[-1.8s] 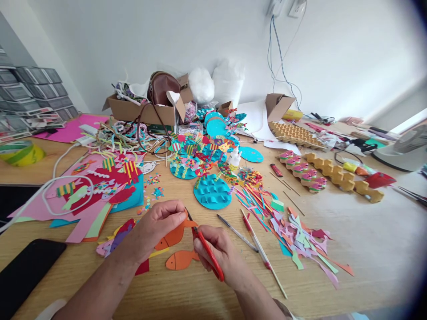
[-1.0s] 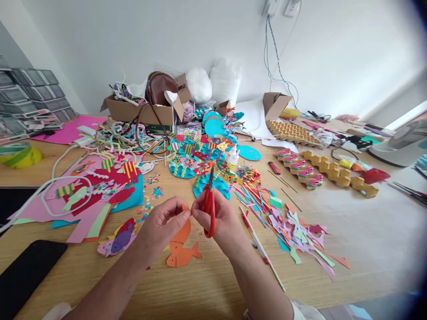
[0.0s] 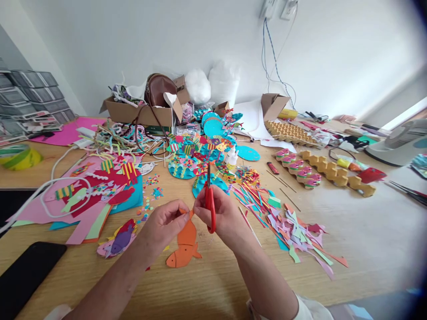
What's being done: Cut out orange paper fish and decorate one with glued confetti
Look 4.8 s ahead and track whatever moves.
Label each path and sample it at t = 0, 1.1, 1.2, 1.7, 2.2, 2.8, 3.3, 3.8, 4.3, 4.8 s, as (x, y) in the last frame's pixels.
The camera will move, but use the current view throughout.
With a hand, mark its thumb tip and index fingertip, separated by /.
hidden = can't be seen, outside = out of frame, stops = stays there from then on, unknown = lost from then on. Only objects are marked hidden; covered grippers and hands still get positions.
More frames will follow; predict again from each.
red-handled scissors: (210, 196) (206, 204) (205, 204) (207, 204) (194, 215) (202, 242) (203, 244) (202, 246) stops
orange paper fish: (187, 235) (194, 237) (194, 237) (196, 229) (194, 238) (198, 237) (199, 240) stops
left hand: (190, 214)/(188, 222) (189, 211)/(188, 218) (189, 212)/(187, 220) (186, 213)/(185, 223) (180, 209)/(181, 220) (184, 208)/(183, 219) (186, 210)/(184, 222) stops
right hand: (193, 208)/(200, 204) (188, 214)/(195, 210) (186, 216)/(195, 210) (191, 213)/(195, 213) (187, 222)/(195, 231) (188, 236)/(197, 248) (190, 238)/(199, 251) (189, 242)/(196, 253) (190, 242)/(198, 253) (190, 244)/(195, 255)

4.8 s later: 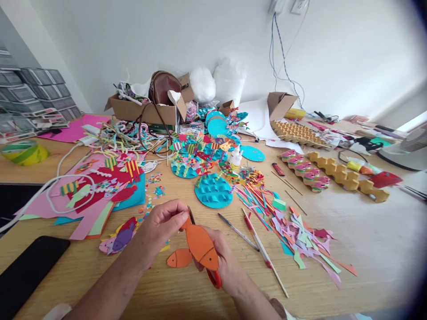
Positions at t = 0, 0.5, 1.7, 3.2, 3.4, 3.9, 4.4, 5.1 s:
red-handled scissors: (204, 250) (203, 248) (213, 248) (220, 197) (217, 201) (221, 197) (217, 201) (216, 200)
orange paper fish: (200, 244) (200, 245) (196, 256) (182, 223) (182, 224) (184, 199) (168, 200) (175, 211)
left hand: (189, 212)/(186, 225) (189, 213)/(185, 227) (191, 222)/(185, 233) (189, 212)/(184, 221) (188, 214)/(182, 224) (186, 207)/(188, 210) (181, 203)/(181, 209) (169, 195)/(177, 198)
right hand: (191, 246)/(196, 257) (190, 243)/(201, 256) (199, 246)/(217, 261) (202, 204)/(209, 204) (198, 210)/(206, 209) (202, 201)/(208, 200) (197, 207)/(203, 206) (198, 212)/(205, 208)

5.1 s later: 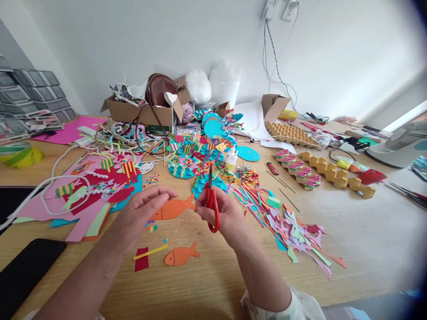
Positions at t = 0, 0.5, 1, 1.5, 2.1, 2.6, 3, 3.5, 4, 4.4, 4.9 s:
red-handled scissors: (211, 197) (207, 192) (213, 192) (212, 193) (212, 194) (201, 200) (215, 191) (202, 198) (201, 200) (197, 232) (195, 232)
orange paper fish: (172, 209) (178, 228) (178, 224) (182, 228) (179, 216) (177, 220) (182, 185) (175, 188) (174, 186) (165, 180) (167, 180)
left hand: (166, 193)/(174, 196) (184, 215)/(179, 222) (186, 206)/(184, 215) (191, 212)/(184, 221) (182, 204)/(180, 210) (182, 208)/(184, 212) (169, 195)/(177, 194) (182, 202)/(184, 203) (180, 200)/(182, 204) (173, 197)/(176, 199) (174, 197)/(177, 200)
right hand: (195, 209)/(201, 205) (194, 207)/(198, 202) (196, 201)/(201, 197) (194, 204)/(201, 199) (195, 203)/(202, 200) (193, 212)/(196, 208) (195, 196)/(202, 194) (182, 206)/(190, 203) (184, 206)/(191, 208) (183, 226)/(196, 241) (184, 227)/(195, 243)

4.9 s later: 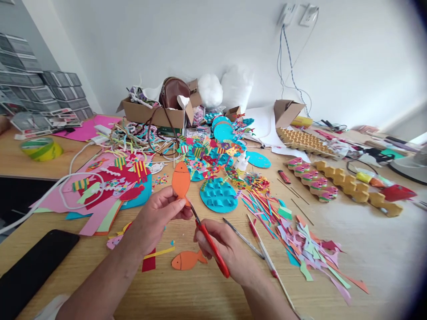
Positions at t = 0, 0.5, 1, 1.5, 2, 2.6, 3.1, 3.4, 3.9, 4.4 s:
orange paper fish: (181, 182) (185, 183) (186, 184) (186, 186) (188, 189) (189, 190) (190, 191) stops
left hand: (188, 200)/(190, 203) (192, 201)/(194, 203) (191, 202)/(194, 205) (191, 204)/(194, 207) (193, 207)/(196, 210) (194, 207)/(196, 211) (194, 209)/(197, 212) (194, 208)/(197, 212) (191, 205)/(194, 208) (192, 206)/(194, 209)

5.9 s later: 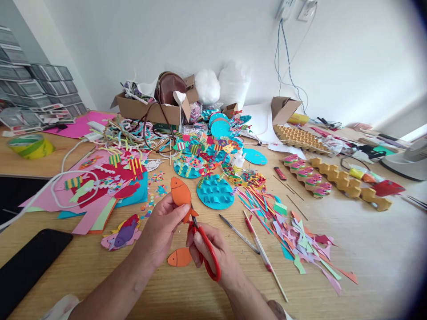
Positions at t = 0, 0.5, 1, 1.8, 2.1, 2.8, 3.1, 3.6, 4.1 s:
orange paper fish: (181, 195) (181, 200) (182, 200) (181, 201) stops
left hand: (192, 205)/(189, 205) (192, 207)/(187, 211) (193, 207)/(188, 212) (193, 209)/(188, 215) stops
right hand: (194, 230)/(190, 249) (195, 230)/(190, 249) (196, 230)/(192, 249) (196, 232)/(193, 249) (197, 232)/(196, 250) stops

